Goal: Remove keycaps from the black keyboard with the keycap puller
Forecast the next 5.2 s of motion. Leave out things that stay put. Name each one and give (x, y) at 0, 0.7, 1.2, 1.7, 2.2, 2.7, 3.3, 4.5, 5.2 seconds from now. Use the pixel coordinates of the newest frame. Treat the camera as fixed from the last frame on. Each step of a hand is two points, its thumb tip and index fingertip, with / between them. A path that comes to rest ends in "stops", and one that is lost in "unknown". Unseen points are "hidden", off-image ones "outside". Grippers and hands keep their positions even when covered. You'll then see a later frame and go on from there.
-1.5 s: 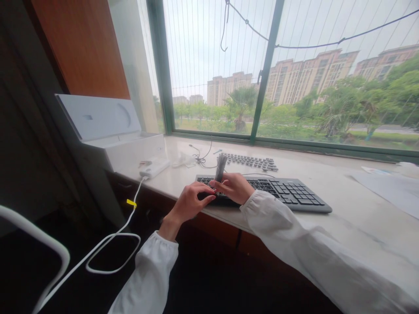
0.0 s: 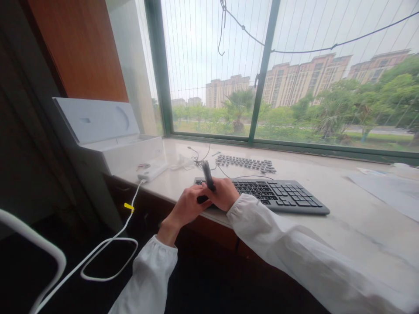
gray-handled keycap puller: (208, 176) (208, 177) (208, 185) (211, 181) (211, 183) (213, 185) (213, 179) (213, 183) (215, 172)
right hand: (205, 185)/(208, 191) (206, 188)/(207, 195) (204, 193)/(207, 194) (206, 190)/(207, 193) (206, 191)/(207, 192) (206, 192)/(207, 191) (207, 187)/(208, 193) (207, 190)/(209, 191) (210, 184)/(214, 195)

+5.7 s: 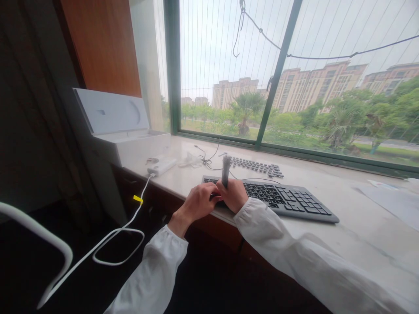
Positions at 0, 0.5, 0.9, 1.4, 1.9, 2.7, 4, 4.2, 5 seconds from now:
left hand: (221, 197)/(223, 196) (222, 198)/(224, 196) (223, 198)/(222, 197) (223, 199)/(222, 197) (224, 198)/(220, 195) (220, 196)/(220, 196) (220, 197)/(217, 197) (221, 196)/(219, 196) (216, 187)/(215, 186)
right hand: (220, 183)/(223, 193) (216, 185)/(222, 194) (221, 182)/(225, 196) (220, 185)/(225, 197) (221, 185)/(223, 196) (222, 184)/(222, 196) (218, 185)/(219, 186) (218, 185)/(219, 186) (223, 176)/(224, 184)

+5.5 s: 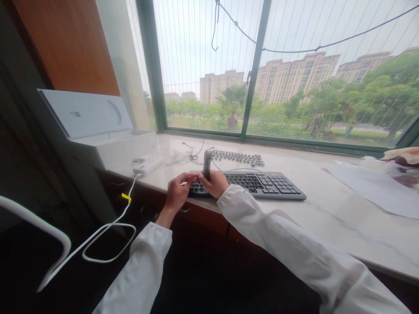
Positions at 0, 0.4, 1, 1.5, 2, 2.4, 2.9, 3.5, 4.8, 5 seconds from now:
gray-handled keycap puller: (207, 166) (217, 161) (217, 160) (212, 165) (241, 168) (245, 162) (247, 161) (245, 160) (267, 151) (266, 151)
left hand: (197, 178)/(198, 176) (199, 178)/(199, 176) (196, 188)/(195, 183) (192, 178)/(190, 179) (223, 167)/(219, 173) (232, 168)/(229, 171) (230, 174)/(227, 172) (231, 174)/(230, 170) (225, 161)/(226, 158) (224, 161)/(226, 158)
right hand: (199, 175)/(202, 182) (208, 168)/(209, 178) (209, 167)/(209, 177) (202, 175)/(204, 180) (226, 177)/(226, 177) (231, 170)/(232, 174) (231, 171)/(230, 176) (231, 169)/(230, 175) (253, 154)/(249, 159) (251, 154)/(248, 160)

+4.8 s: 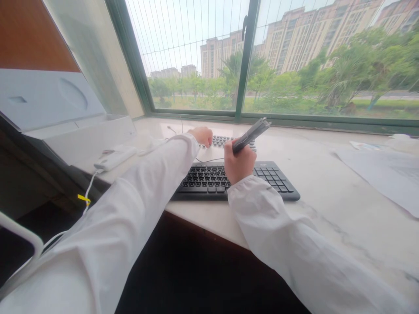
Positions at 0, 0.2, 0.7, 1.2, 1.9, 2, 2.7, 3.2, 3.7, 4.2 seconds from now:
gray-handled keycap puller: (249, 137) (247, 137) (247, 137) (247, 142) (241, 139) (239, 142) (222, 154) (215, 156) (214, 158) (205, 156)
left hand: (208, 147)/(210, 144) (207, 148)/(211, 144) (207, 147)/(210, 144) (209, 141)/(209, 139) (195, 188)/(193, 187) (197, 192)/(194, 185) (200, 194)/(198, 189) (199, 188)/(198, 188) stops
right hand: (229, 141)/(226, 147) (227, 142)/(225, 149) (227, 142)/(225, 148) (225, 143)/(221, 155) (219, 145)/(220, 159) (216, 147)/(219, 161) (207, 168)/(212, 181) (205, 171)/(209, 185) (203, 173)/(207, 186) (200, 172)/(203, 180)

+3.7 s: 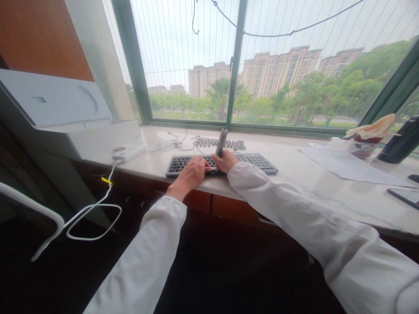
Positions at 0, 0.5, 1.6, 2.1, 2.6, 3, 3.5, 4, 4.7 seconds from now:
gray-handled keycap puller: (221, 144) (214, 144) (215, 146) (211, 147) (214, 150) (215, 151) (216, 151) (216, 147) (216, 144)
right hand: (213, 156)/(217, 165) (210, 156)/(212, 162) (210, 156)/(212, 163) (207, 155)/(209, 161) (208, 155)/(209, 161) (208, 155)/(210, 160) stops

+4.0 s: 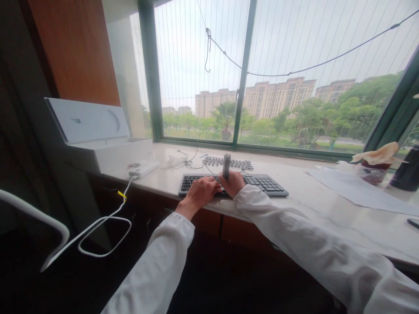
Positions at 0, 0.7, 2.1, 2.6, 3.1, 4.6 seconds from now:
left hand: (221, 190)/(219, 189) (220, 190)/(217, 189) (222, 191)/(217, 189) (218, 190)/(215, 190) (218, 190)/(216, 189) (211, 189)/(211, 189)

